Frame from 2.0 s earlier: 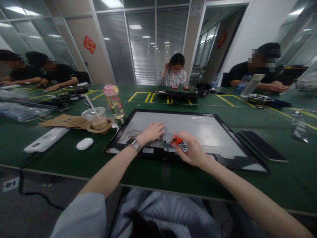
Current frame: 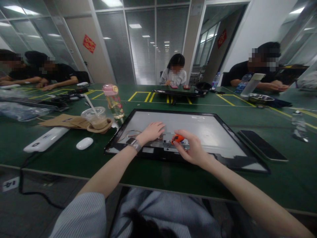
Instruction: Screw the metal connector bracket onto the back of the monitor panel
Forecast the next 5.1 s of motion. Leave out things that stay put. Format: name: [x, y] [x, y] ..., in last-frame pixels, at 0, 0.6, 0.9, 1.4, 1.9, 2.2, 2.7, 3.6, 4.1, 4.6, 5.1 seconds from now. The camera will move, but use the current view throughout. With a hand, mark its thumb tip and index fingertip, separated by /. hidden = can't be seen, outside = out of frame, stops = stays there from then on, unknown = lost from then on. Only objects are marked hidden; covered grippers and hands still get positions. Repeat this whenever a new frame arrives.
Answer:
orange and black screwdriver: [176, 139] [174, 140] [175, 140] [175, 139] [176, 139] [176, 139] [176, 138] [179, 135] [178, 135] [179, 131] [180, 131]
right hand: [175, 142]/[171, 133] [174, 143]/[169, 135] [174, 143]/[168, 135] [175, 142]/[170, 134] [175, 142]/[171, 133] [175, 141]/[171, 133] [175, 141]/[171, 132] [179, 134]/[176, 127] [182, 133]/[178, 126] [187, 123]/[181, 117] [189, 121]/[185, 120]

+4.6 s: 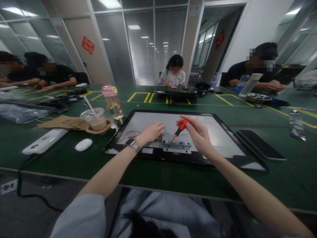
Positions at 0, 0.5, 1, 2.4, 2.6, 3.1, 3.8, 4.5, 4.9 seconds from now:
right hand: [186, 123]/[180, 118] [188, 121]/[184, 121] [187, 122]/[182, 121] [187, 122]/[179, 119] [184, 124]/[179, 118] [182, 126]/[179, 118] [183, 126]/[179, 117] [184, 125]/[180, 126] [183, 127]/[179, 121]

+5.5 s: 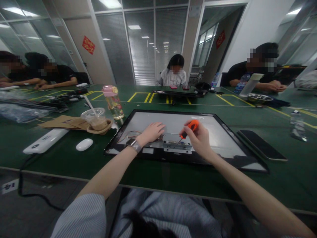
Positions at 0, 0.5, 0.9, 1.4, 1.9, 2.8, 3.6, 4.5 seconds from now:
orange and black screwdriver: [185, 134] [191, 133] [194, 131] stops
right hand: [183, 127]/[185, 127] [185, 125]/[190, 129] [188, 123]/[193, 128] [188, 124]/[192, 128] [187, 127]/[191, 131] [195, 130]/[192, 122] [194, 129]/[190, 121] [197, 126]/[193, 122]

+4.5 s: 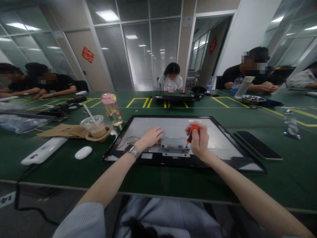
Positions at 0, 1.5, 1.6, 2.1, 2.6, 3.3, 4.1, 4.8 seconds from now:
right hand: [193, 130]/[189, 126] [184, 132]/[182, 129] [184, 130]/[182, 127] [190, 132]/[184, 125] [187, 132]/[183, 125] [186, 132]/[182, 126] [183, 134]/[184, 126] [180, 135]/[183, 129]

